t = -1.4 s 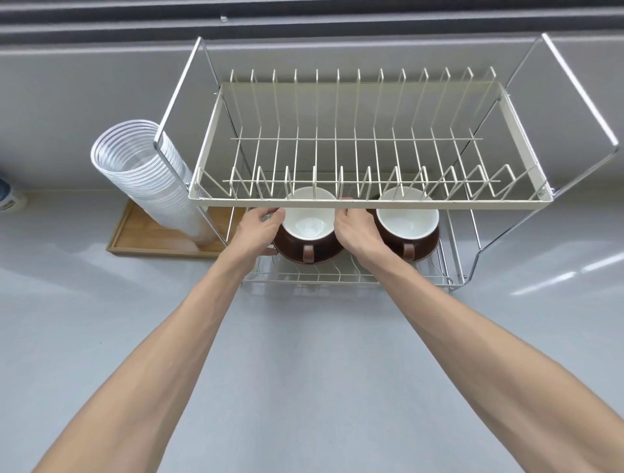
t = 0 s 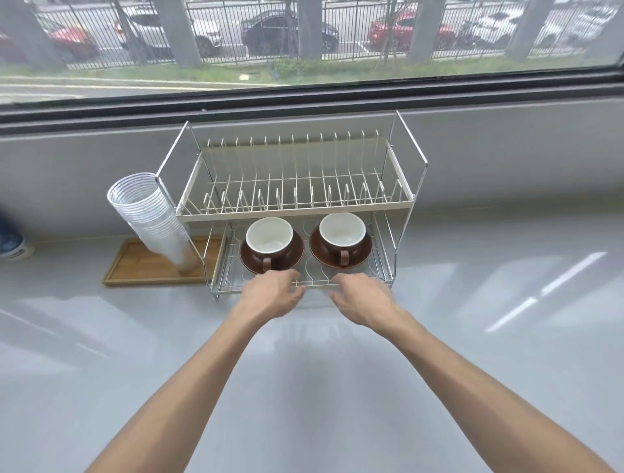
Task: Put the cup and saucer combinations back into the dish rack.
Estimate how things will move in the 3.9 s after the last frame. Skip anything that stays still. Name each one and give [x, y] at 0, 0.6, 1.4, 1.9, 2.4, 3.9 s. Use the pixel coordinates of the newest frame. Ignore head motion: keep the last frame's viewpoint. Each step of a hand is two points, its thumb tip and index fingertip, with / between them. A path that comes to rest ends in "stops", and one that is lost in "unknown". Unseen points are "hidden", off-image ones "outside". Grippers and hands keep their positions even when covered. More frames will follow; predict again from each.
left hand: [303, 282]/[299, 273] [331, 237]/[316, 231] [332, 235]/[319, 238] [336, 242]/[322, 242] [309, 264]/[302, 256] [253, 239]/[248, 238]
right hand: [336, 288]/[337, 282] [358, 231]/[365, 220] [368, 232]/[366, 224] [369, 235]/[369, 230] [346, 247]/[354, 248] [292, 233]/[293, 232]

